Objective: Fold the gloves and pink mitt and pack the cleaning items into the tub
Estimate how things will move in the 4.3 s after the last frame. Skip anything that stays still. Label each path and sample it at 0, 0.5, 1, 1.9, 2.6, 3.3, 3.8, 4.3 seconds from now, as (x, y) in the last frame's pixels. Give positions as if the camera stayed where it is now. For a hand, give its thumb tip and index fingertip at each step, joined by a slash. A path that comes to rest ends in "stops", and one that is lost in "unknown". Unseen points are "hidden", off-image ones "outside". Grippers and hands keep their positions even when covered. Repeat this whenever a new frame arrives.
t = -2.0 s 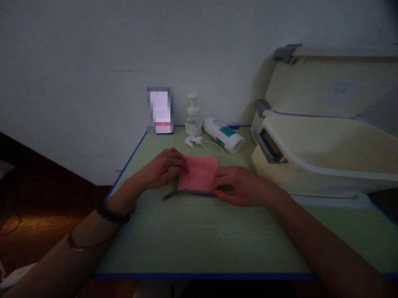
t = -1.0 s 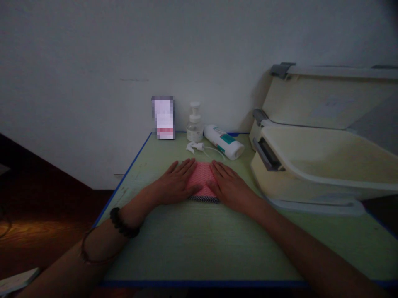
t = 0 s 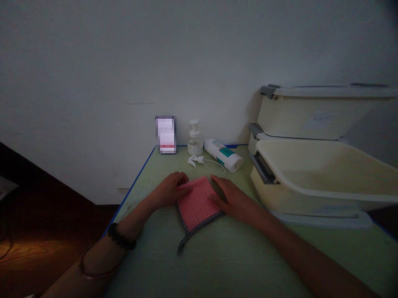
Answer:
pink cloth mitt with gray trim: (199, 204) (203, 204) (203, 214) (206, 209) (207, 212) (212, 207) (205, 197) (204, 186)
left hand: (192, 186)/(187, 188) (196, 186)/(196, 183) (201, 190)/(201, 189) (195, 186)/(197, 184) (197, 190)/(197, 190) (193, 192)/(198, 187) (192, 184)/(193, 182) (193, 187)/(195, 189)
right hand: (210, 198)/(209, 177) (210, 188)/(208, 186) (208, 192)/(209, 189) (215, 187)/(212, 187) (212, 190)/(211, 189) (216, 186)/(215, 184) (211, 197)/(207, 191) (213, 194)/(211, 188)

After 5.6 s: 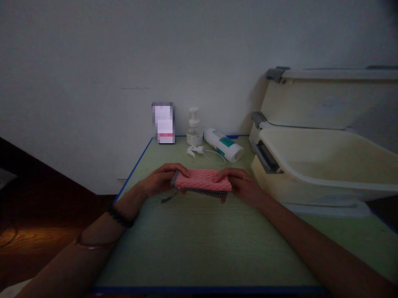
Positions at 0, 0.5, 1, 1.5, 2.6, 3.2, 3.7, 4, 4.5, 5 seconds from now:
pink cloth mitt with gray trim: (203, 181) (202, 174) (200, 186) (202, 187) (200, 198) (199, 196) (198, 195) (201, 199) (261, 195) (322, 145)
left hand: (182, 176)/(186, 177) (192, 177)/(193, 165) (197, 199)/(199, 177) (201, 184)/(197, 180) (193, 180)/(192, 176) (195, 181)/(188, 179) (194, 180)/(188, 178) (197, 184)/(193, 182) (254, 163)/(247, 149) (280, 133)/(255, 130)
right hand: (221, 181)/(216, 183) (215, 181)/(216, 172) (212, 177)/(213, 164) (206, 179)/(201, 173) (206, 202)/(210, 197) (208, 195)/(206, 186) (212, 197)/(220, 197) (207, 200)/(206, 193) (268, 189)/(260, 189) (343, 128)/(321, 133)

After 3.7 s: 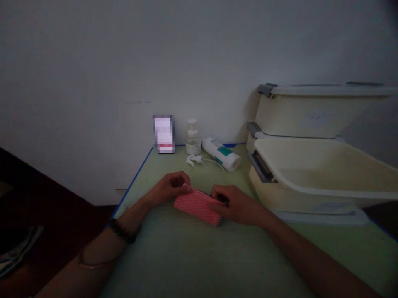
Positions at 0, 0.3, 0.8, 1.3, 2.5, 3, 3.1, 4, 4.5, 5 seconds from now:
pink cloth mitt with gray trim: (198, 205) (201, 209) (246, 202) (295, 159) (228, 196) (232, 197) (230, 197) (251, 192) (193, 200) (201, 201)
open cream plastic tub: (320, 176) (320, 176) (320, 176) (320, 176) (265, 198) (280, 206) (280, 207) (296, 185) (219, 195) (232, 197)
left hand: (194, 190)/(188, 188) (196, 195)/(193, 193) (247, 176)/(241, 162) (273, 144)/(251, 140) (209, 188)/(201, 168) (215, 193)/(209, 169) (216, 191)/(209, 169) (247, 164)/(240, 156) (177, 169)/(182, 174) (202, 159)/(203, 160)
right hand: (212, 207)/(219, 207) (206, 210)/(206, 203) (262, 200)/(256, 200) (327, 142)/(309, 145) (218, 188)/(215, 191) (232, 204)/(243, 208) (231, 203)/(242, 202) (287, 187)/(303, 199) (242, 191)/(246, 193) (244, 174)/(249, 181)

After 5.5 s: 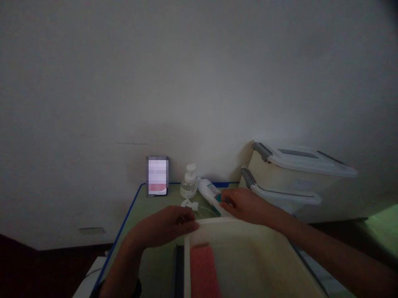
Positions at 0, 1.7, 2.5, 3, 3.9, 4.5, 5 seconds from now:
white bottle with teal label: (215, 197) (228, 197) (255, 292) (252, 275) (250, 271) (253, 286) (243, 292)
left hand: (198, 223)/(194, 232) (199, 216)/(191, 230) (184, 195)/(186, 194) (212, 219)/(219, 227) unknown
right hand: (222, 203)/(226, 206) (225, 192)/(228, 192) (266, 288)/(222, 234) outside/(228, 235) outside/(240, 252) outside/(236, 266) outside/(232, 273)

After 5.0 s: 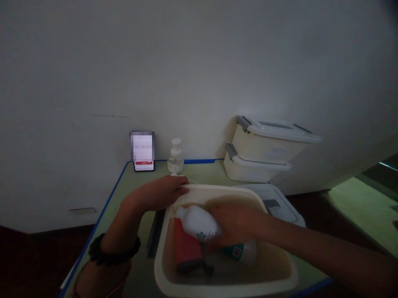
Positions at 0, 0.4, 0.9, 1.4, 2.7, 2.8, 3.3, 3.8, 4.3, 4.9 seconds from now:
clear pump bottle: (176, 158) (176, 158) (176, 158) (176, 158) (194, 160) (196, 170) (201, 185) (201, 186) (205, 195) (203, 261)
left hand: (190, 190)/(187, 196) (188, 187)/(186, 197) (178, 193)/(164, 208) (164, 169)/(159, 178) (188, 189)/(185, 146) (189, 196)/(189, 152) (195, 213)/(203, 166) (192, 210)/(200, 166) (194, 224)/(206, 175) (191, 196)/(194, 192)
right hand: (210, 256)/(210, 225) (211, 253)/(208, 219) (208, 245)/(211, 219) (193, 163)/(196, 157) (225, 135)/(226, 137) (227, 166)/(228, 150) (230, 196)/(229, 178) (240, 212)/(217, 174) (233, 243)/(207, 186) (210, 292)/(202, 247)

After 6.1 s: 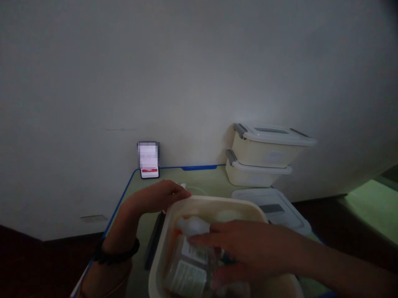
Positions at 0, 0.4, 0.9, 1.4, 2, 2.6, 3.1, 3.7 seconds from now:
open cream plastic tub: (220, 252) (220, 252) (219, 245) (207, 206) (211, 201) stops
white bottle with teal label: (208, 238) (208, 238) (219, 243) (207, 204) (210, 199) (214, 191) stops
clear pump bottle: (200, 272) (197, 266) (199, 264) (199, 215) (202, 213) (207, 210) stops
white spray nozzle with tube: (183, 187) (174, 186) (176, 181) (158, 164) (205, 186) (226, 186) (236, 182) (241, 176)
left hand: (190, 195)/(188, 206) (172, 188)/(173, 184) (179, 184)/(178, 181) (169, 168)/(164, 158) (195, 204)/(201, 172) (184, 186)/(187, 183) (161, 161)/(164, 170) (173, 169)/(181, 184)
right hand: (215, 294)/(190, 242) (207, 226)/(200, 206) (207, 204)/(200, 198) (191, 179)/(190, 173) (201, 168)/(196, 177) (203, 208)/(202, 186) (217, 200)/(215, 188) (218, 197)/(216, 181)

